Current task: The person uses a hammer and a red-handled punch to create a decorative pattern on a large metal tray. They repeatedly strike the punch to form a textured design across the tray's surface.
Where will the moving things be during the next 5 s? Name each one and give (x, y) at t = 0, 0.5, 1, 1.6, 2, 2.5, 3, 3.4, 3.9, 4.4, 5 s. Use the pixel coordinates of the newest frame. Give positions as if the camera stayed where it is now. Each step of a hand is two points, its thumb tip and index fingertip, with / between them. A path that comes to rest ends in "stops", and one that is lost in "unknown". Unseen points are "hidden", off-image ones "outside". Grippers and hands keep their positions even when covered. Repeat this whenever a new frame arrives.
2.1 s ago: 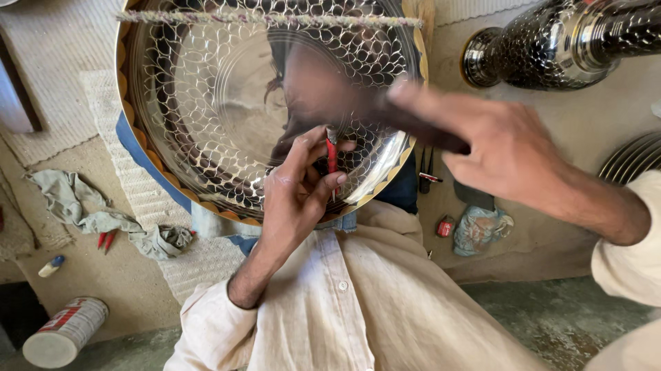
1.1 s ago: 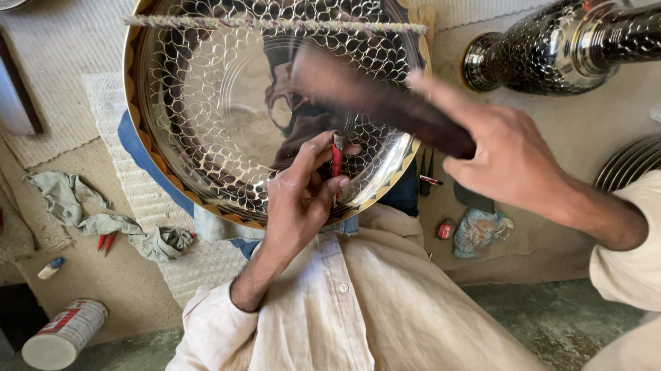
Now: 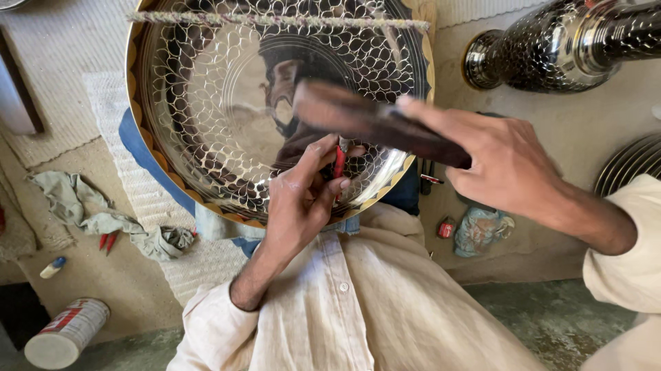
dark wooden mallet: (393, 129) (403, 100) (442, 78) (402, 113) (397, 138) (414, 119) (490, 96) (441, 77) (398, 64) (456, 46) (398, 122)
red-handled punch: (340, 162) (342, 161) (344, 162) (344, 166) (340, 166) (327, 152) (328, 160) (327, 160) (328, 157) (331, 157) (334, 160)
left hand: (344, 179)/(337, 134) (344, 181)/(340, 135) (348, 180)/(344, 135) (346, 185)/(342, 141) (343, 184)/(336, 144) (342, 169)/(329, 128) (344, 172)/(319, 132) (338, 172)/(320, 135) (341, 171)/(322, 137) stops
right hand: (454, 162)/(410, 100) (454, 161)/(437, 81) (449, 164)/(463, 62) (460, 164)/(433, 95) (455, 174)/(419, 117) (438, 165)/(450, 102) (428, 176)/(454, 149) (456, 141)/(488, 54) (444, 125)/(421, 28) (440, 122)/(452, 2) (449, 138)/(408, 99)

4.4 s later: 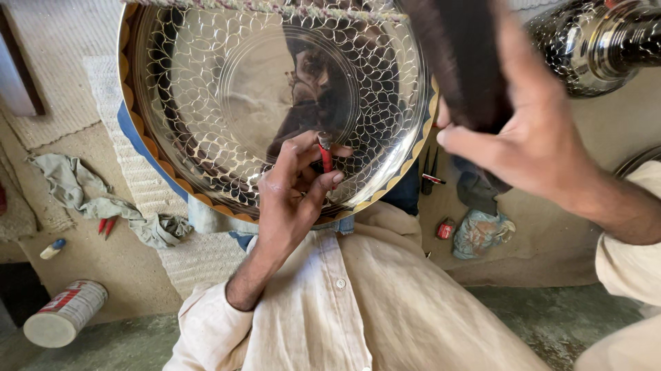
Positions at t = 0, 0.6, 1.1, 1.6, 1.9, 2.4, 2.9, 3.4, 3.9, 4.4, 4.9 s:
dark wooden mallet: (460, 52) (398, 125) (393, 117) (432, 72) (418, 84) (483, 65) (460, 121) (552, 134) (410, 146) (414, 130) (464, 115)
red-handled punch: (326, 159) (329, 161) (332, 162) (334, 161) (336, 160) (335, 159) (337, 149) (357, 172) stops
large round patterned metal tray: (278, 82) (278, 82) (278, 82) (278, 82) (278, 82) (278, 82) (287, 87) (283, 107) stops
left hand: (334, 170)/(321, 136) (336, 174)/(323, 138) (338, 174)/(328, 142) (339, 174)/(330, 136) (339, 177)/(330, 139) (338, 172)/(325, 136) (342, 167)/(336, 126) (358, 191)/(365, 148) stops
right hand: (439, 130)/(457, 5) (449, 144)/(409, 102) (452, 151)/(418, 93) (451, 149)/(454, 48) (463, 145)/(438, 82) (484, 120)/(513, 37) (425, 176)/(454, 131) (461, 191)/(518, 164) (458, 180)/(485, 135) (449, 172)/(456, 117) (447, 176)/(464, 111)

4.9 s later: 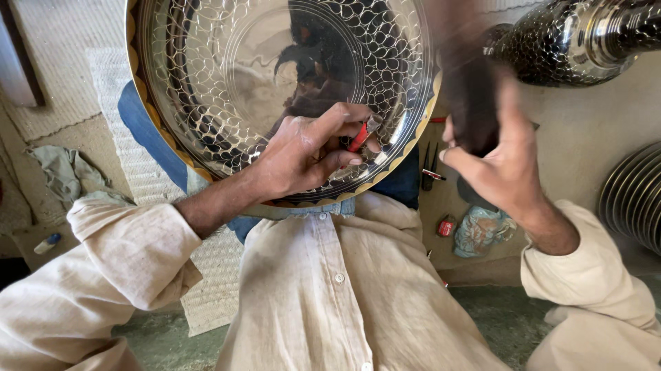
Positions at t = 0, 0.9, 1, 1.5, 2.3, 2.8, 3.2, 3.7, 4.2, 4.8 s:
dark wooden mallet: (467, 77) (498, 76) (415, 112) (452, 96) (502, 87) (481, 128) (578, 120) (422, 116) (463, 84) (458, 94)
red-handled punch: (359, 137) (362, 134) (361, 137) (363, 137) (366, 137) (357, 123) (360, 129) stops
left hand: (358, 158)/(367, 115) (361, 157)/(371, 115) (360, 156)/(373, 113) (361, 156)/(374, 115) (365, 158)/(379, 113) (359, 148)/(367, 94) (360, 154)/(367, 106) stops
right hand: (449, 144)/(467, 71) (454, 151)/(470, 86) (461, 149)/(469, 92) (453, 140)/(485, 77) (455, 152)/(506, 81) (412, 165)/(452, 138) (471, 162)/(533, 129) (466, 151)/(476, 109) (460, 148)/(489, 73) (463, 145)/(488, 80)

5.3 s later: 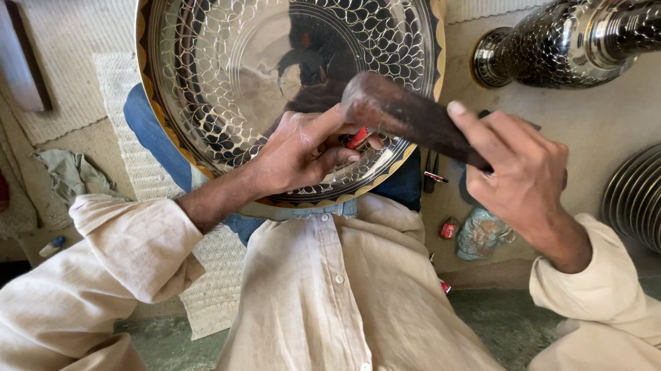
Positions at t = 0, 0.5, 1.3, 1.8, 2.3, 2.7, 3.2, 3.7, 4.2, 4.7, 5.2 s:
dark wooden mallet: (423, 122) (473, 106) (418, 103) (418, 96) (418, 103) (419, 105) (459, 96) (441, 127) (570, 150) (438, 126) (532, 100)
left hand: (359, 156)/(370, 111) (358, 154)/(374, 114) (358, 151)/(369, 105) (358, 150)/(368, 106) (358, 152)/(369, 111) (357, 150)/(370, 111) (356, 150)/(372, 111) (356, 146)/(372, 111) (361, 154)/(381, 111) (362, 152)/(383, 115) (360, 148)/(380, 104)
right hand: (469, 150)/(481, 93) (471, 153)/(489, 90) (459, 138)/(474, 82) (457, 138)/(462, 75) (461, 138)/(477, 66) (464, 142)/(476, 72) (474, 144)/(466, 89) (468, 163)/(480, 113) (479, 185)/(584, 171) (456, 166)/(477, 115) (470, 147)/(558, 95)

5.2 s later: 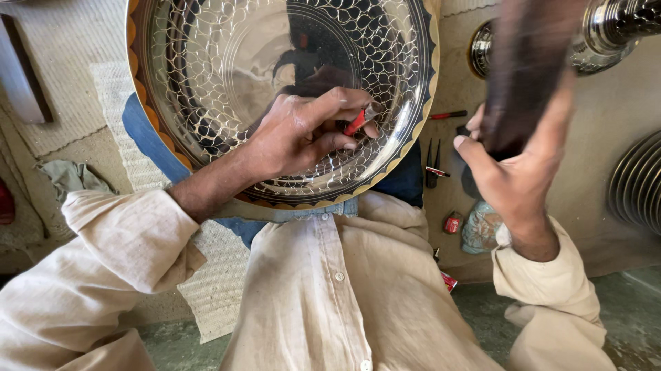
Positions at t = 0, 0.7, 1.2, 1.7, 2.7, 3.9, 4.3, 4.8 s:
dark wooden mallet: (522, 82) (414, 103) (410, 102) (421, 100) (420, 94) (479, 85) (549, 35) (432, 28)
red-handled punch: (356, 123) (356, 124) (356, 125) (355, 124) (355, 122) (331, 95) (341, 97) (341, 92)
left hand: (352, 141)/(368, 95) (355, 144)/(371, 102) (352, 141)/(370, 97) (354, 141)/(370, 101) (353, 141)/(369, 105) (341, 113)/(326, 73) (349, 109)/(334, 73) (350, 108)/(338, 62)
right hand: (462, 134)/(547, 75) (451, 143)/(461, 95) (453, 134)/(475, 68) (459, 128)/(481, 65) (453, 136)/(479, 70) (419, 153)/(453, 119) (477, 107)/(526, 48) (471, 72)/outside

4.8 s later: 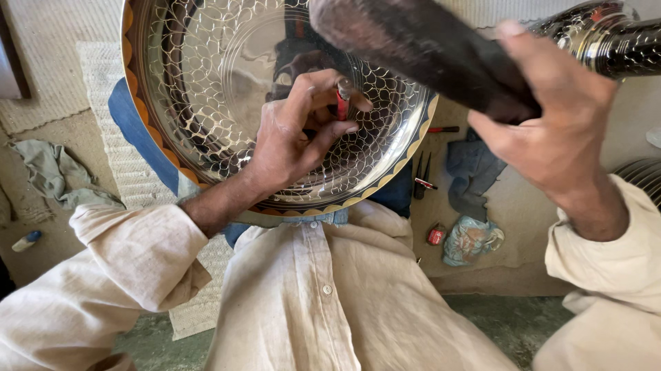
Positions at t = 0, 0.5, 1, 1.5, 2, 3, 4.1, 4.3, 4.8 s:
dark wooden mallet: (439, 52) (471, 38) (410, 78) (452, 50) (484, 53) (476, 62) (428, 106) (428, 100) (495, 61)
red-handled punch: (343, 105) (349, 102) (348, 107) (350, 106) (350, 109) (351, 113) (352, 120) (348, 116) (336, 114)
left hand: (351, 122)/(343, 76) (352, 120)/(343, 85) (350, 118)/(346, 77) (350, 122)/(352, 77) (347, 126)/(355, 84) (349, 130)/(357, 85) (351, 139)/(363, 99) (350, 134)/(357, 98) (337, 133)/(339, 90)
right hand: (472, 97)/(518, 35) (479, 91)/(471, 23) (474, 96)/(470, 33) (467, 110)/(479, 33) (463, 106)/(460, 43) (462, 118)/(491, 44) (467, 141)/(481, 78) (464, 144)/(460, 82) (471, 126)/(500, 67)

